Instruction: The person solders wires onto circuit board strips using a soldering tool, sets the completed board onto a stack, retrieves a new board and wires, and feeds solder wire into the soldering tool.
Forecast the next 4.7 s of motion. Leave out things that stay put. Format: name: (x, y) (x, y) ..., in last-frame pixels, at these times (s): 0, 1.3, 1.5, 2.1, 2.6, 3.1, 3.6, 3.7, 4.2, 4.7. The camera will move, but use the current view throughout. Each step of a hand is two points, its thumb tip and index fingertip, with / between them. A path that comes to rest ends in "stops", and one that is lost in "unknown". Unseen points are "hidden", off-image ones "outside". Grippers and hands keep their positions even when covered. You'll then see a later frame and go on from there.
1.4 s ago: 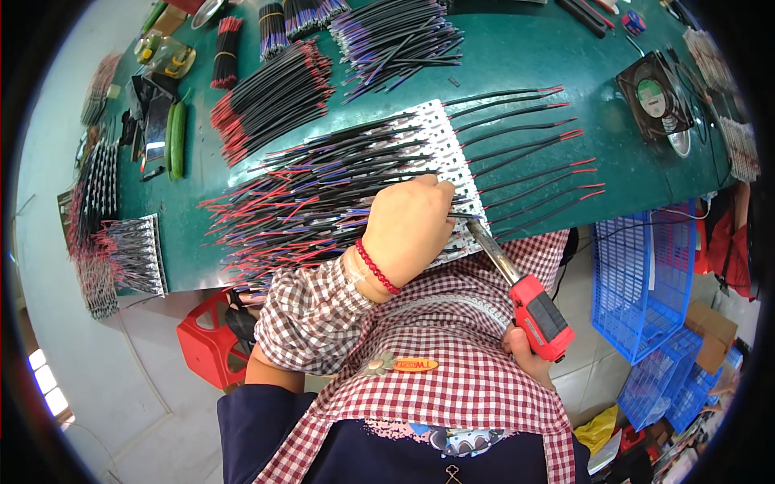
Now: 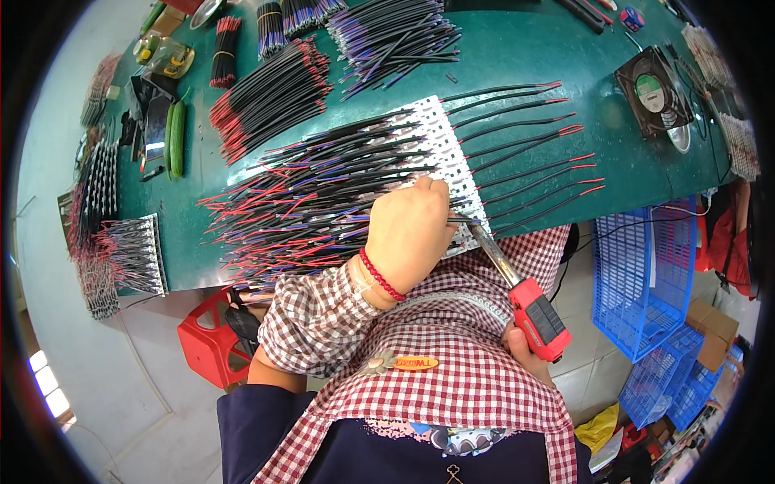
red soldering gun: (539, 318) (563, 326) (560, 331) (546, 326) (543, 325) (550, 329) (542, 329) (543, 330) (545, 331) (558, 341)
handful of purple-tipped black wires: (457, 218) (453, 215) (450, 220) (464, 218) (466, 219) (467, 219) (469, 227) (467, 227) (468, 229) (475, 217)
left hand: (446, 216)/(434, 207) (442, 220)/(448, 203) (445, 222)/(442, 213) (451, 219)/(440, 216) (452, 219)/(443, 216) (451, 219)/(443, 215) (452, 229)/(444, 221) (451, 230)/(444, 222) stops
right hand: (505, 334)/(508, 326) (532, 334)/(523, 345) (529, 342)/(520, 352) (510, 340)/(510, 337) (509, 340)/(510, 329) (514, 343)/(513, 340) (508, 344)/(508, 337) (508, 344)/(508, 336) (509, 347)/(510, 334) (525, 351)/(520, 352)

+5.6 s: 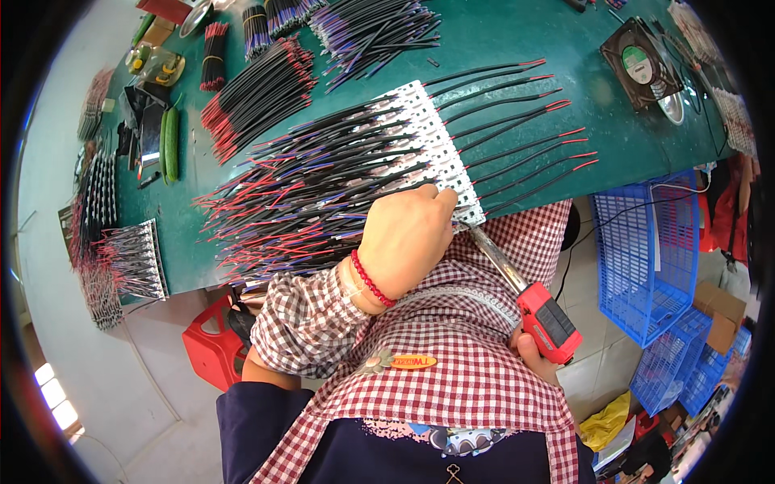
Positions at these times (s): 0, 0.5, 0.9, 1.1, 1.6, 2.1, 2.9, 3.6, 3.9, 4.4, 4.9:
red soldering gun: (549, 323) (548, 323) (552, 326) (552, 326) (552, 326) (553, 325) (580, 320) (621, 296) (637, 289) (665, 297) (664, 311)
circuit board panel with attached wires: (355, 184) (355, 184) (355, 184) (355, 184) (355, 184) (355, 184) (355, 184) (355, 184) (343, 188) (303, 239) (280, 277)
left hand: (445, 216)/(439, 213) (446, 217)/(437, 215) (446, 218)/(436, 215) (447, 220)/(439, 216) (450, 223)/(442, 219) (452, 223)/(444, 217) (453, 225)/(445, 221) (413, 45)/(396, 4) (432, 249)/(438, 189) (304, 306)/(274, 284) (508, 274)/(510, 220)
right hand: (513, 338)/(514, 337) (513, 337)/(514, 333) (516, 340)/(515, 340) (515, 341)/(515, 339) (514, 343)/(514, 340) (515, 342)/(516, 335) (553, 334)/(542, 313) (602, 305)/(594, 280) (621, 296)/(611, 274) (654, 296)/(645, 270) (656, 310)/(648, 282)

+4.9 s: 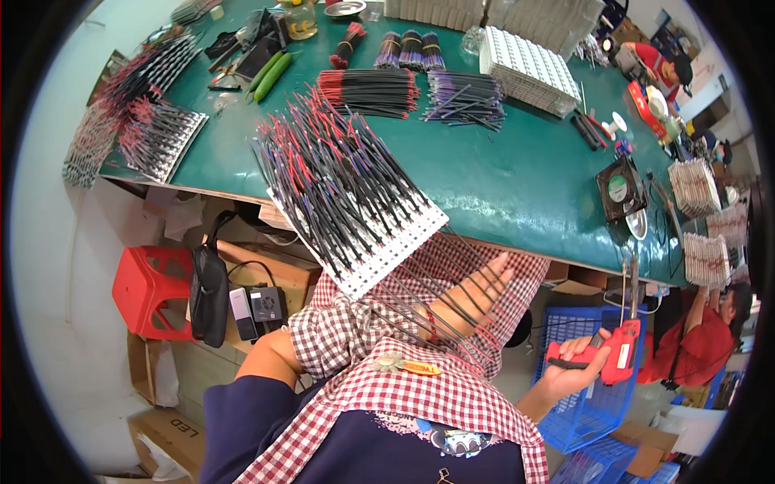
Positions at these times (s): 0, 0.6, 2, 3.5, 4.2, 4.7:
red soldering gun: (619, 352) (615, 350) (624, 299) hidden (587, 230) (583, 220)
circuit board panel with attached wires: (345, 203) (345, 203) (157, 132) stops
bare white circuit board panel: (530, 62) (530, 62) (530, 62) (525, 183) (484, 202) (484, 202)
left hand: (491, 311)/(506, 266) (335, 187)/(328, 156) (146, 177)/(145, 169) (483, 193)/(480, 159) (474, 127)/(474, 91) (383, 125)/(385, 93)
right hand: (612, 350)/(605, 331) (605, 348)/(598, 331) (621, 300)/(596, 300) (639, 295)/(617, 285) (581, 234)/(564, 225) (578, 226)/(556, 216)

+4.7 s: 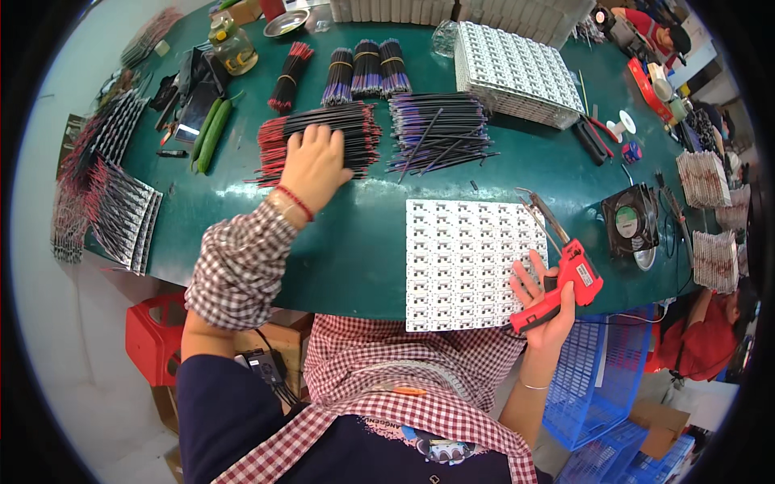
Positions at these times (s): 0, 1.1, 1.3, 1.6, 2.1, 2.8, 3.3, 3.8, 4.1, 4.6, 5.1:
red soldering gun: (579, 273) (571, 272) (571, 270) (572, 270) (576, 276) (701, 307) (605, 291) (580, 295) (548, 218) (534, 179) (524, 150)
handful of red-tipped black wires: (317, 133) (327, 121) (283, 85) (285, 147) (332, 134) (425, 242) (495, 341) (483, 335) (462, 265) (440, 236) (436, 226)
thin silver solder wire: hidden hidden hidden hidden hidden hidden hidden hidden (622, 335) (615, 323) (613, 347)
left hand: (345, 174)/(341, 135) (325, 132)/(318, 126) (288, 92)/(286, 97) (280, 117)/(287, 110) (346, 143)/(344, 146) (428, 264)/(432, 245) (503, 369)/(527, 328) (488, 354)/(508, 322) (482, 287)/(484, 260) (472, 248)/(461, 251) (478, 212)/(461, 230)
right hand: (573, 281)/(549, 267) (565, 280)/(543, 271) (565, 278)/(544, 269) (565, 278)/(545, 269) (569, 284)/(549, 273) (689, 323)/(669, 292) (585, 360)/(592, 326) (578, 396)/(580, 400) unknown

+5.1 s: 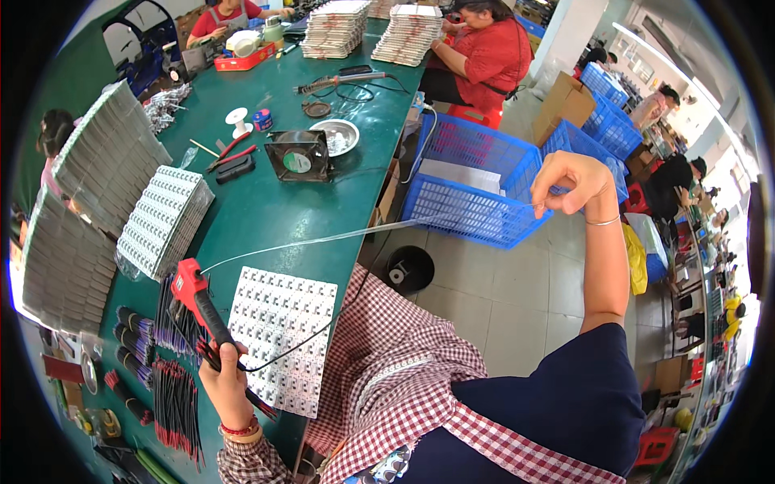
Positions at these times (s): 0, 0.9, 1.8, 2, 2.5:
red soldering gun: (189, 283) (205, 240) (216, 240) (213, 239) (210, 230)
handful of red-tipped black wires: (228, 373) (281, 313) (278, 322) (277, 322) (268, 311)
thin silver solder wire: (381, 227) (324, 278) (311, 278) (307, 269) (326, 290)
left hand: (223, 339)/(239, 351) (312, 300)/(293, 290) (315, 313)/(316, 316) (314, 312)/(308, 315) (299, 302)/(291, 306)
right hand: (553, 212)/(536, 212) (336, 268)/(323, 267) (309, 291)/(314, 289) (313, 283)/(324, 296) (369, 289)/(370, 296)

